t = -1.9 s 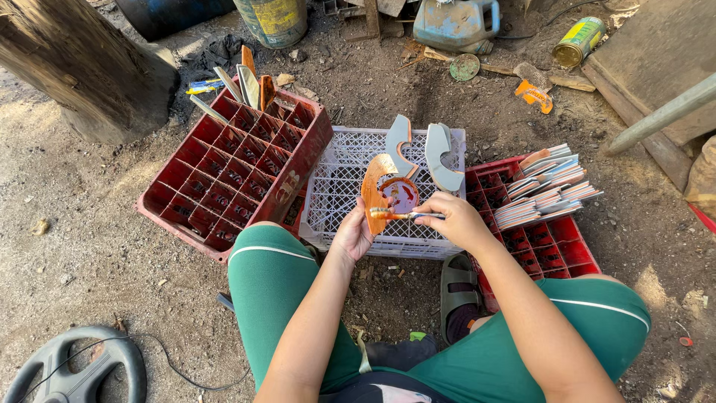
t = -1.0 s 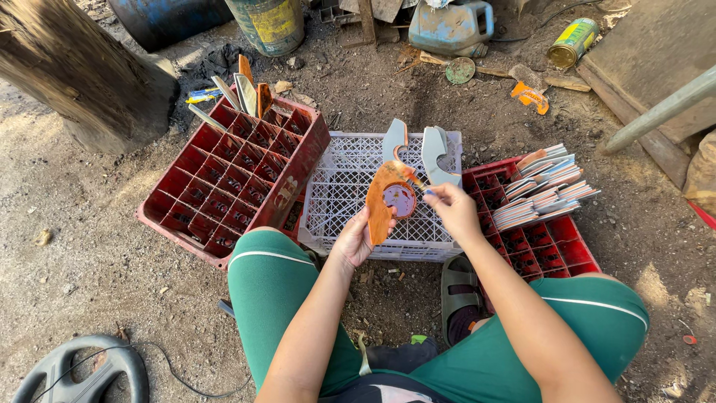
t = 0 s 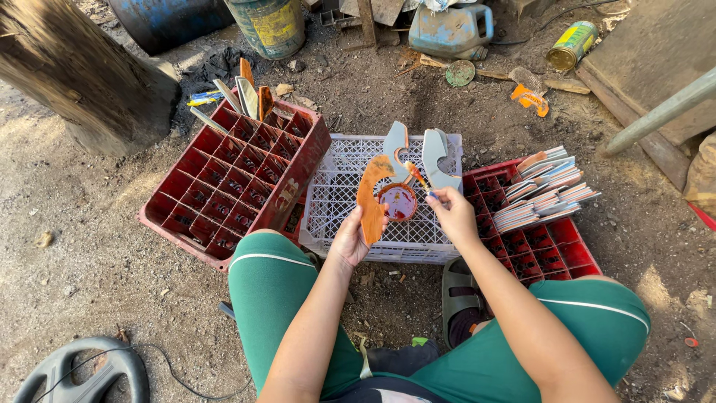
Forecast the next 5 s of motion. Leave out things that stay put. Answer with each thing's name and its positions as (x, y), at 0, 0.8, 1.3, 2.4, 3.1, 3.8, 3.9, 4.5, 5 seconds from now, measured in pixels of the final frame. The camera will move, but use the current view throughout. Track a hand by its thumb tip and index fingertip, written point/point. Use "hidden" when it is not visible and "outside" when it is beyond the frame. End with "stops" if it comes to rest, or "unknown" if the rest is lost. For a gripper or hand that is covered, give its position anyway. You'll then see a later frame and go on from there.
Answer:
glossy orange curved piece: (368, 197) (377, 202) (376, 203) (362, 194) (351, 192) (369, 199) (378, 203) (285, 157) (207, 129)
blue and white toothbrush: (426, 188) (417, 191) (429, 183) (401, 213) (400, 242) (415, 192) (407, 204) (422, 209) (421, 219)
left hand: (358, 204)/(375, 199) (364, 209)/(384, 206) (363, 208)/(384, 206) (352, 199)/(373, 194) (341, 197)/(361, 191) (358, 203)/(378, 200) (366, 206)/(389, 206) (282, 183)/(274, 165) (188, 129)/(176, 117)
right hand: (426, 200)/(430, 196) (423, 196)/(426, 188) (429, 195)/(436, 190) (406, 221)/(406, 211) (410, 249)/(406, 239) (422, 204)/(421, 195) (413, 213)/(414, 203) (427, 212)/(426, 203) (417, 213)/(418, 206)

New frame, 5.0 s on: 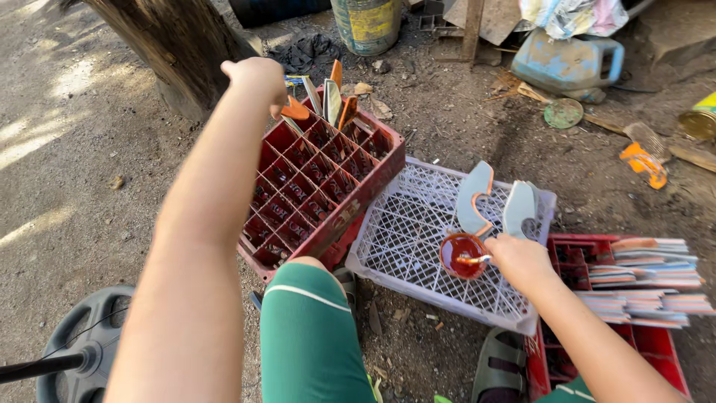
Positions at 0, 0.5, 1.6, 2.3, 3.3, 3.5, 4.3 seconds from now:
glossy orange curved piece: (293, 110) (305, 116) (317, 103) (308, 92) stops
blue and white toothbrush: (486, 257) (489, 253) (509, 237) stops
grey curved piece: (469, 198) (469, 198) (469, 198) (469, 198) (478, 170) (488, 173) (429, 219)
left hand: (277, 109)/(268, 92) (303, 93)/(294, 82) (319, 95)/(303, 30) (292, 26)/(279, 5) (443, 193)/(435, 178) (443, 194)/(435, 179) (424, 204)/(425, 225)
right hand: (492, 259)/(494, 252) (476, 239)/(477, 219) (314, 82)/(316, 77) (372, 80)/(374, 72) (454, 197)/(484, 189) (470, 198)/(494, 189) (433, 225)/(424, 225)

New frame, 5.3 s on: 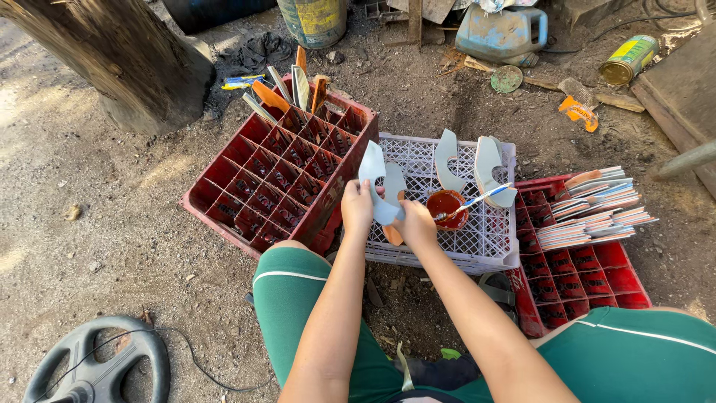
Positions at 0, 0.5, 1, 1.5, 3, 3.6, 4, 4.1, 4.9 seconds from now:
blue and white toothbrush: (472, 201) (472, 201) hidden hidden (451, 207) (454, 208) (466, 191) (473, 188) (484, 216)
grey curved piece: (373, 182) (412, 183) (487, 198) (487, 199) (432, 189) stops
curved piece with grey and pale orange sides: (394, 193) (419, 228) (425, 196) stops
left hand: (367, 181)/(371, 184) (407, 187)/(391, 168) (469, 244)/(482, 205) (460, 232)/(464, 205) (409, 224)/(408, 209) stops
right hand: (391, 217)/(400, 202) (431, 229)/(437, 192) (497, 170)/(475, 182) (498, 163)/(489, 177) (476, 205)/(472, 197) (481, 201)/(471, 199) (487, 191)/(476, 188) (494, 192)/(485, 187) (510, 224)/(498, 217)

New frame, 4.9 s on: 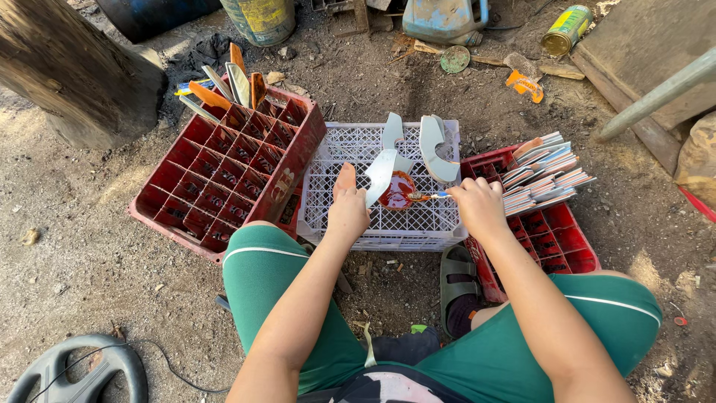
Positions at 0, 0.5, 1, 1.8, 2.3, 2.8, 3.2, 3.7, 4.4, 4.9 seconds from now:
blue and white toothbrush: (441, 195) (444, 157) (435, 195) (430, 178) (411, 192) (439, 145) (421, 173) (401, 201) (415, 179) (405, 195)
grey curved piece: (379, 176) (359, 166) (374, 171) (366, 168) (385, 179) (377, 182) (375, 172) (384, 172) (393, 179) (385, 174)
left hand: (368, 212)/(361, 199) (356, 203)/(348, 178) (367, 208)/(359, 192) (359, 207)/(351, 174) (362, 213)/(365, 200) (358, 215)/(359, 204) (357, 211)/(357, 194) (363, 207)/(367, 191) stops
right hand: (460, 199)/(449, 194) (469, 174)/(465, 166) (456, 198)/(445, 194) (447, 190)/(445, 184) (423, 200)/(423, 192) (456, 165)/(457, 152) (430, 188)/(427, 179) (420, 202)/(419, 194) stops

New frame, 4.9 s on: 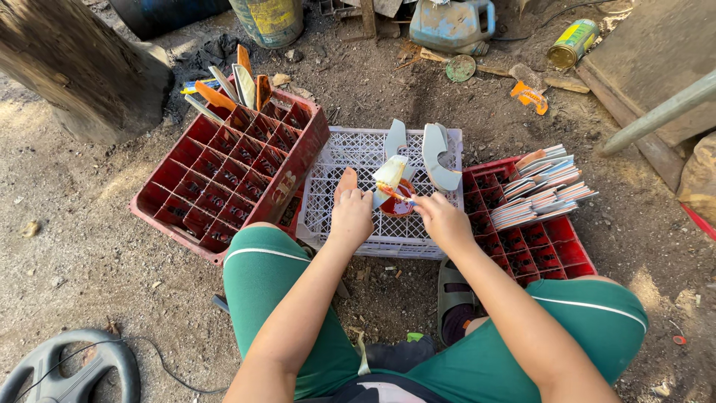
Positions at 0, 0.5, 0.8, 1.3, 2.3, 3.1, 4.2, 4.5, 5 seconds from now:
blue and white toothbrush: (406, 199) (432, 190) (418, 199) (430, 190) (428, 187) (430, 178) (427, 179) (431, 174) (431, 186)
grey curved piece: (387, 178) (385, 178) (380, 174) (375, 175) (372, 166) (385, 183) (376, 182) stops
left hand: (364, 214)/(368, 197) (360, 214)/(365, 187) (357, 208)/(360, 188) (366, 211)/(359, 189) (375, 196)/(370, 187) (366, 187)/(389, 189) (357, 185)/(383, 185) stops
right hand: (421, 205)/(420, 197) (440, 196)/(439, 191) (433, 202)/(428, 201) (438, 195)/(425, 193) (437, 196)/(428, 193) (426, 193)/(427, 184) (431, 191)/(432, 181) (436, 188)/(438, 179) (442, 193)/(439, 192)

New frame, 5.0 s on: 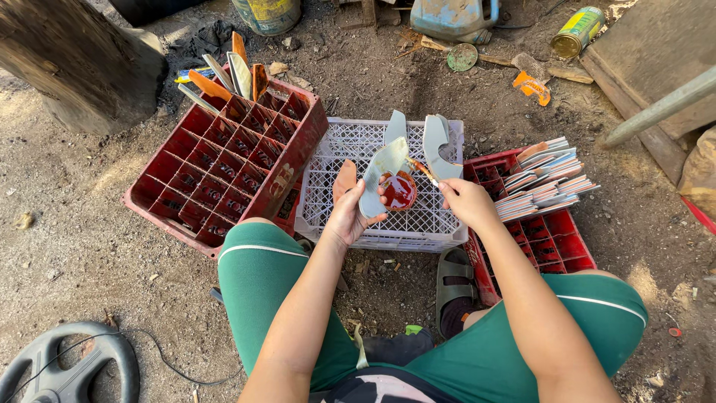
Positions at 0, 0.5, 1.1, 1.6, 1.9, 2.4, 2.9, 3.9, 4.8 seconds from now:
blue and white toothbrush: (432, 179) (407, 185) (424, 172) (422, 175) (422, 171) (431, 182) (426, 173) (423, 178) (459, 162)
grey curved piece: (377, 174) (380, 173) (381, 176) (376, 176) (375, 176) (367, 159) (368, 159) (393, 176) (397, 173)
left hand: (360, 179)/(383, 177) (365, 183)/(384, 181) (363, 180)/(385, 181) (359, 180)/(382, 180) (356, 181)/(380, 181) (366, 189)/(380, 172) (367, 185)/(381, 173) (380, 197)/(398, 188) (383, 212)/(379, 187)
right hand: (443, 186)/(440, 185) (420, 195)/(416, 184) (428, 185)/(428, 176) (429, 186)/(430, 177) (433, 182)/(435, 173) (422, 191)/(417, 196) (427, 183)/(415, 187) (432, 179)/(437, 175) (461, 166)/(467, 166)

